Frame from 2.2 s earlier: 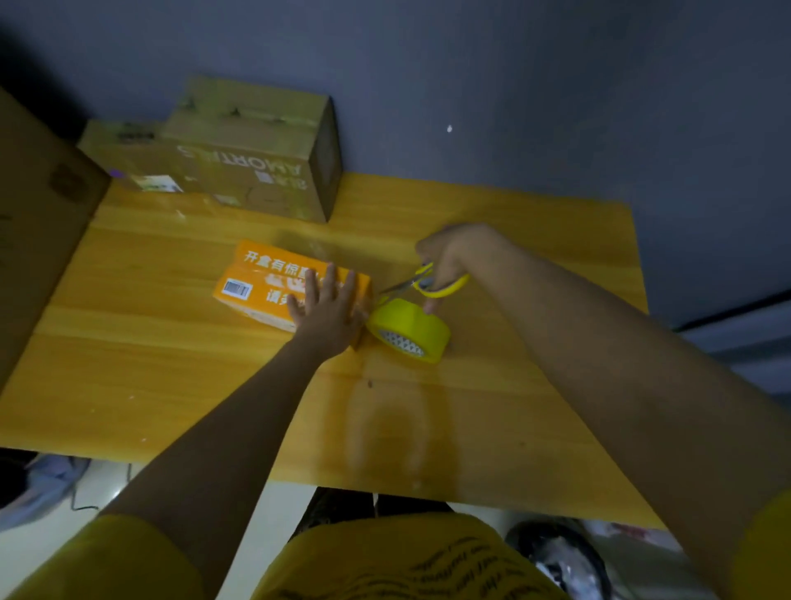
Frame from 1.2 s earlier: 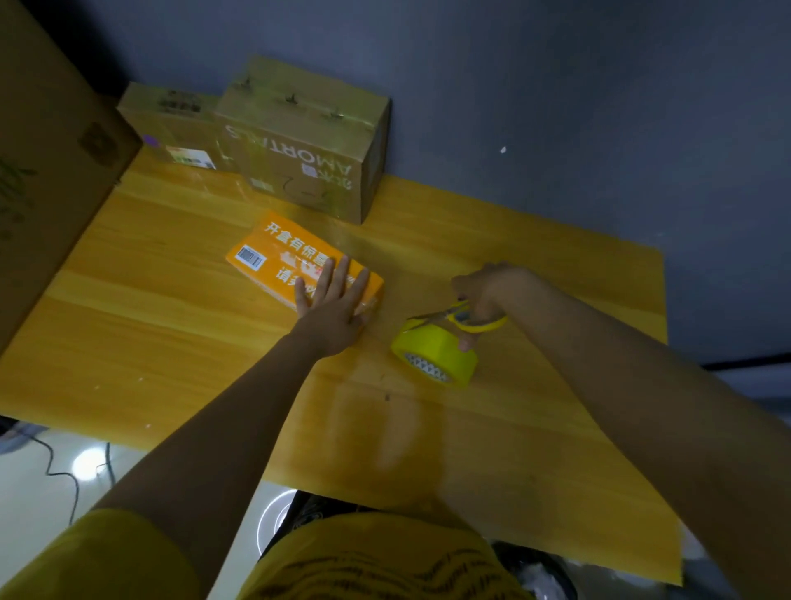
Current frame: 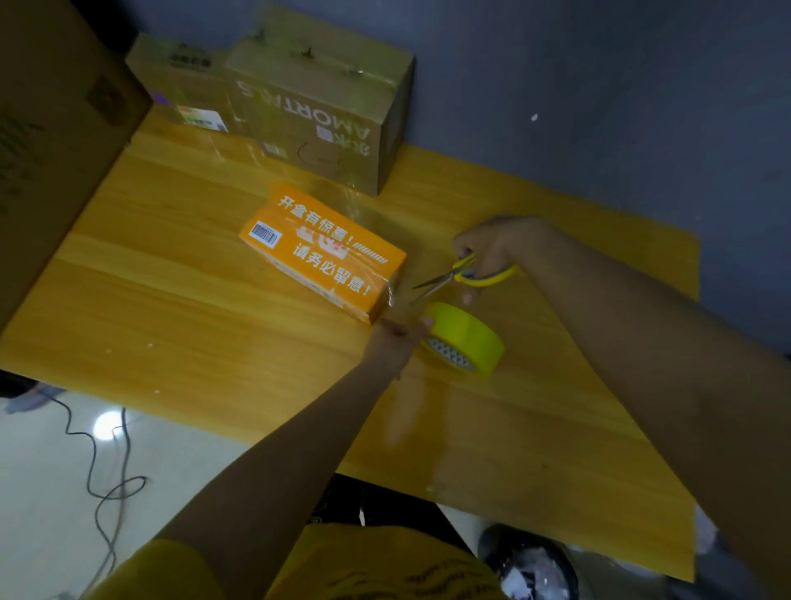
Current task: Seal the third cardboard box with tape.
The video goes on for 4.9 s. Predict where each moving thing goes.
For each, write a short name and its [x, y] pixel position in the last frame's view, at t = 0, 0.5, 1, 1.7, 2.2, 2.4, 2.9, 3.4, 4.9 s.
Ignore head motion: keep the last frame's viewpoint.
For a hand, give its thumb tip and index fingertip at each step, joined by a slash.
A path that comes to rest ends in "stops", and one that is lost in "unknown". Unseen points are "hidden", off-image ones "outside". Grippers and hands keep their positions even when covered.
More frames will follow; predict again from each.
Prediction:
yellowish roll of packing tape: [461, 339] [462, 339] [465, 342] [464, 340] [478, 350] [559, 368] [624, 391] [601, 400] [595, 400]
yellow-handled scissors: hidden [442, 276] [447, 277] [430, 288] [515, 278] stops
left hand: [430, 317]/[410, 342] [430, 319]/[414, 341] [434, 329]/[421, 317] [430, 331]/[419, 319] [440, 324]/[439, 331] [492, 323]/[496, 338] [547, 346]/[544, 348] [529, 357]/[502, 328] [388, 237]/[396, 220]

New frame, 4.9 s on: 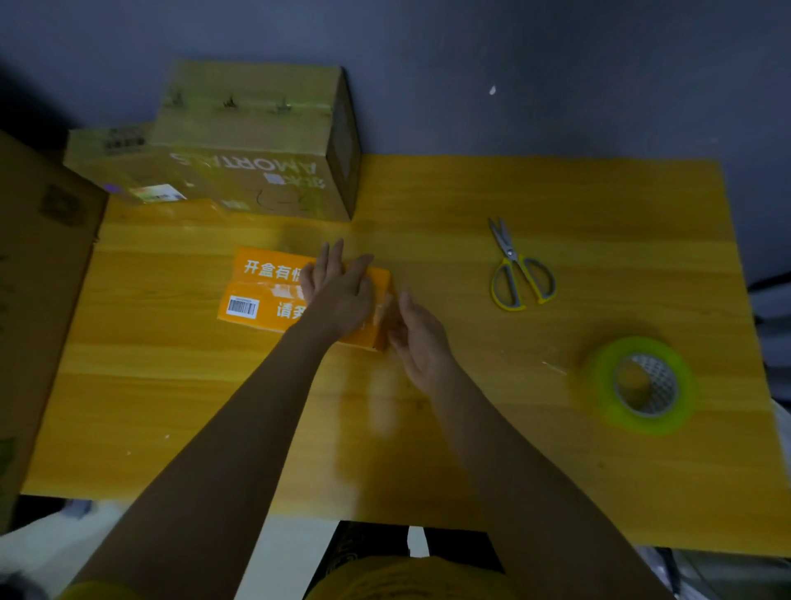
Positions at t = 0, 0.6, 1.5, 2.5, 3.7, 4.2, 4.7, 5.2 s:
orange cardboard box: [305, 297] [307, 296] [318, 310] [332, 312] [321, 315] stops
yellowish roll of packing tape: [639, 385] [639, 385] [639, 385] [639, 385] [647, 383] [558, 357] [392, 413] [372, 370]
left hand: [365, 272]/[370, 248] [367, 276]/[364, 257] [352, 267]/[345, 233] [290, 294]/[248, 256] [556, 346]/[571, 340] [489, 287]/[496, 286] [366, 292]/[359, 299] [347, 272]/[339, 279]
right hand: [398, 293]/[383, 298] [397, 302]/[393, 308] [391, 313]/[411, 273] [420, 296]/[425, 297] [606, 404]/[620, 381] [544, 358]/[562, 341] [385, 363]/[414, 424] [362, 328]/[387, 373]

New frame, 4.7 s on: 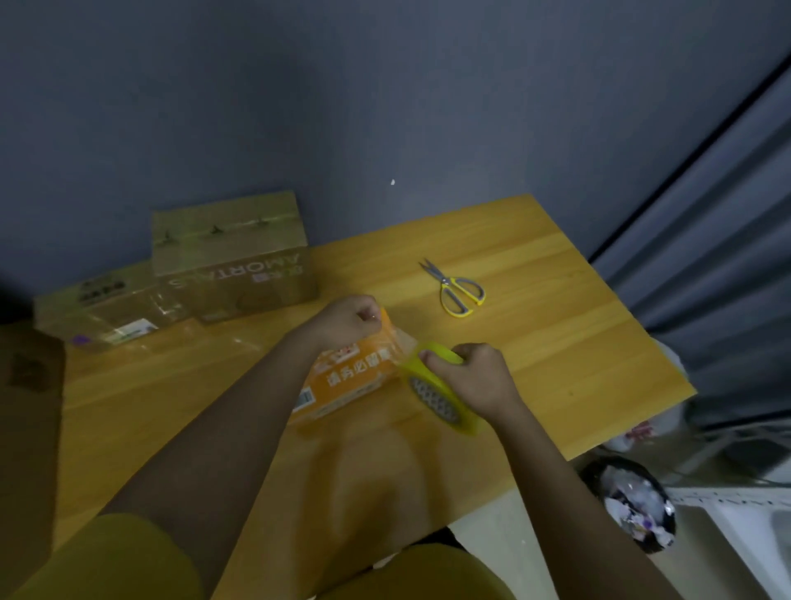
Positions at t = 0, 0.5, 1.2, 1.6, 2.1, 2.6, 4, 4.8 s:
orange cardboard box: [344, 369] [335, 366] [315, 409] stops
yellowish roll of packing tape: [440, 388] [407, 374] [371, 342] [373, 328] [419, 367] [405, 353] [376, 367] [371, 363]
left hand: [381, 320]/[379, 326] [355, 317]/[351, 325] [282, 346]/[284, 357] [286, 290]/[278, 305] [306, 283]/[296, 293] [264, 347]/[260, 358] [270, 358]/[275, 364] [307, 345]/[260, 339]
right hand: [424, 352]/[461, 381] [389, 345]/[421, 367] [340, 333]/[371, 335] [355, 309]/[369, 319] [377, 329]/[401, 337] [363, 337]/[394, 323] [345, 346]/[378, 343] [345, 351]/[372, 334]

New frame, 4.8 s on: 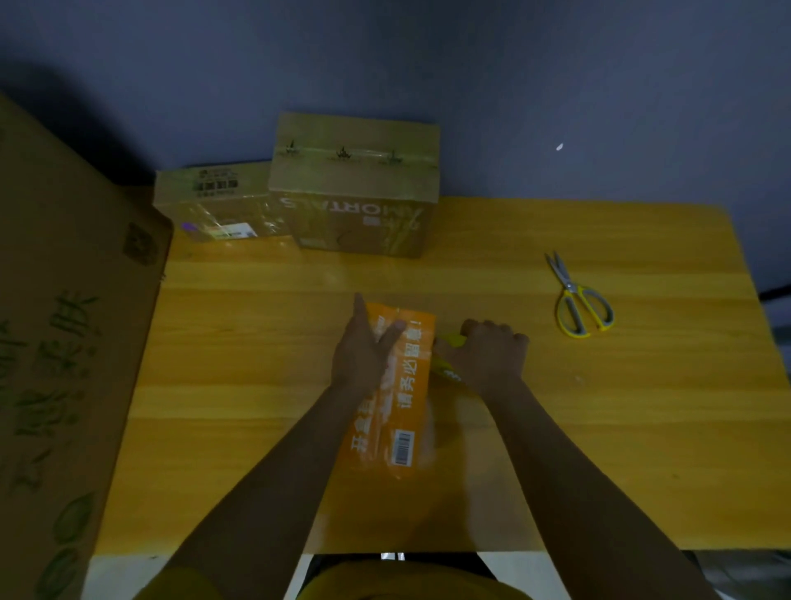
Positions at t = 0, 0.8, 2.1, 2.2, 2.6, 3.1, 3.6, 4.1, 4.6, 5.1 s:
orange cardboard box: [392, 388] [402, 395] [362, 400] [361, 401] [361, 404] [361, 392] [366, 390] [371, 387] [382, 388] [406, 391]
yellowish roll of packing tape: [460, 360] [473, 359] [377, 327] [376, 328] [379, 329] [473, 354] [516, 385] [515, 370] [525, 372] [499, 359]
left hand: [401, 318]/[353, 290] [446, 362]/[380, 304] [370, 377]/[345, 299] [370, 377]/[346, 304] [371, 378]/[349, 313] [371, 379]/[352, 288] [374, 379]/[361, 290] [373, 379]/[359, 289] [428, 385]/[338, 336] [410, 390]/[347, 333]
right hand: [437, 338]/[470, 327] [471, 387]/[495, 336] [387, 350]/[382, 283] [385, 351]/[382, 285] [383, 352]/[397, 315] [453, 369]/[474, 319] [474, 381]/[501, 346] [467, 365]/[490, 338] [465, 365]/[487, 344] [475, 368]/[484, 330]

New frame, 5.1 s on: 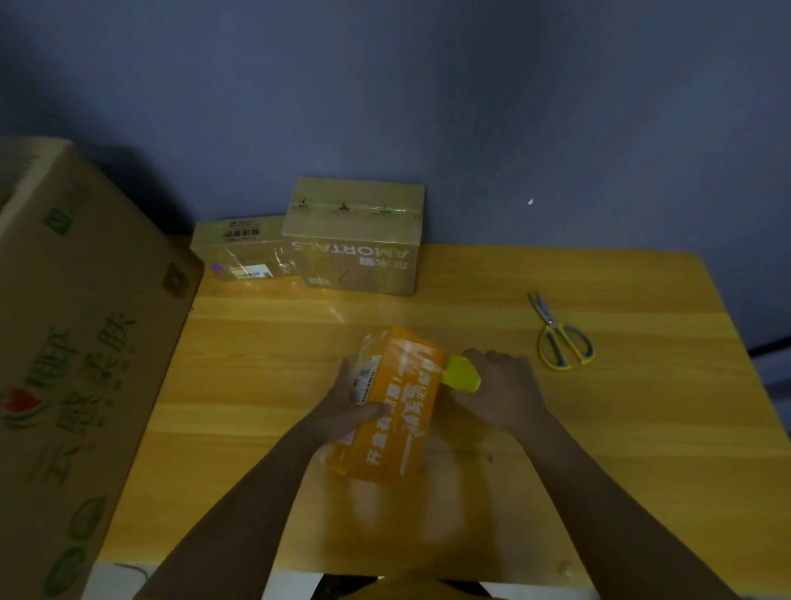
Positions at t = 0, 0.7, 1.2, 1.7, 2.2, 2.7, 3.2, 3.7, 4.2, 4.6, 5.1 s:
orange cardboard box: [387, 405] [376, 402] [376, 403] [379, 403] [377, 401] [366, 386] [339, 372] [359, 366] [360, 365] [361, 379] [373, 398]
yellowish roll of packing tape: [473, 380] [449, 388] [454, 395] [466, 408] [456, 403] [417, 342] [351, 303] [496, 439] [481, 458] [476, 446] [465, 438]
left hand: [392, 406]/[341, 356] [395, 395]/[362, 338] [416, 421]/[363, 350] [418, 427]/[370, 347] [415, 424]/[370, 347] [378, 369]/[357, 336] [387, 393]/[322, 337] [390, 399]/[345, 330] [389, 404]/[345, 330] [390, 395]/[351, 332] [387, 385]/[376, 355]
right hand: [452, 387]/[462, 354] [428, 392]/[441, 359] [435, 403]/[456, 378] [444, 408]/[464, 369] [432, 410]/[462, 380] [393, 346]/[414, 304] [345, 320]/[361, 283] [464, 428]/[487, 394] [449, 439]/[476, 418] [447, 434]/[475, 405] [421, 406]/[459, 372]

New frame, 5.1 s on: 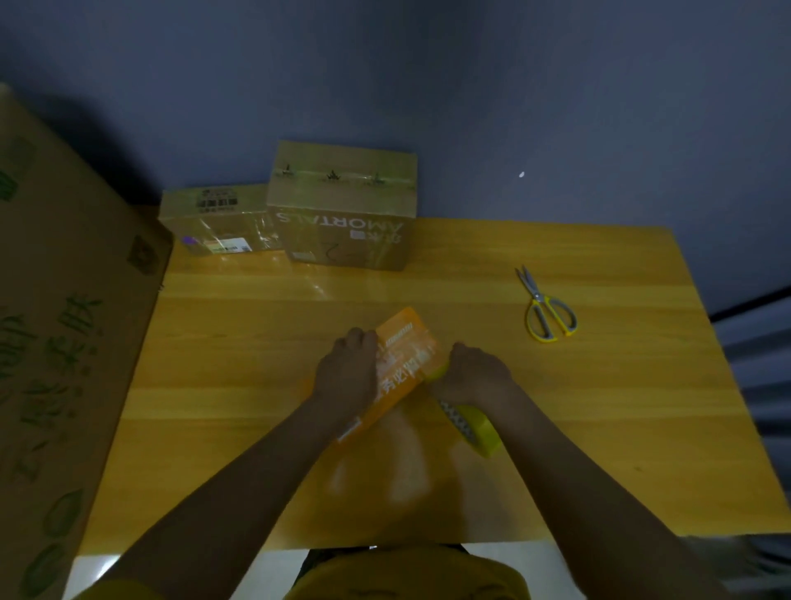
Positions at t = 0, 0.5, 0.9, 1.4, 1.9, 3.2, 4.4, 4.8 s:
orange cardboard box: [371, 375] [367, 363] [370, 365] [373, 366] [357, 371] [347, 344] [326, 347] [334, 342]
yellowish roll of packing tape: [465, 411] [453, 390] [474, 426] [463, 443] [436, 391] [434, 410] [394, 332] [443, 402]
left hand: [385, 361]/[371, 332] [404, 394]/[367, 327] [404, 399]/[372, 326] [403, 399]/[373, 326] [374, 350]/[350, 324] [384, 374]/[331, 310] [373, 361]/[326, 318] [361, 372]/[323, 314]
right hand: [421, 381]/[456, 347] [425, 377]/[448, 346] [445, 396]/[467, 367] [435, 434]/[460, 405] [403, 359]/[421, 342] [412, 406]/[439, 370] [379, 345]/[403, 301] [415, 391]/[441, 359]

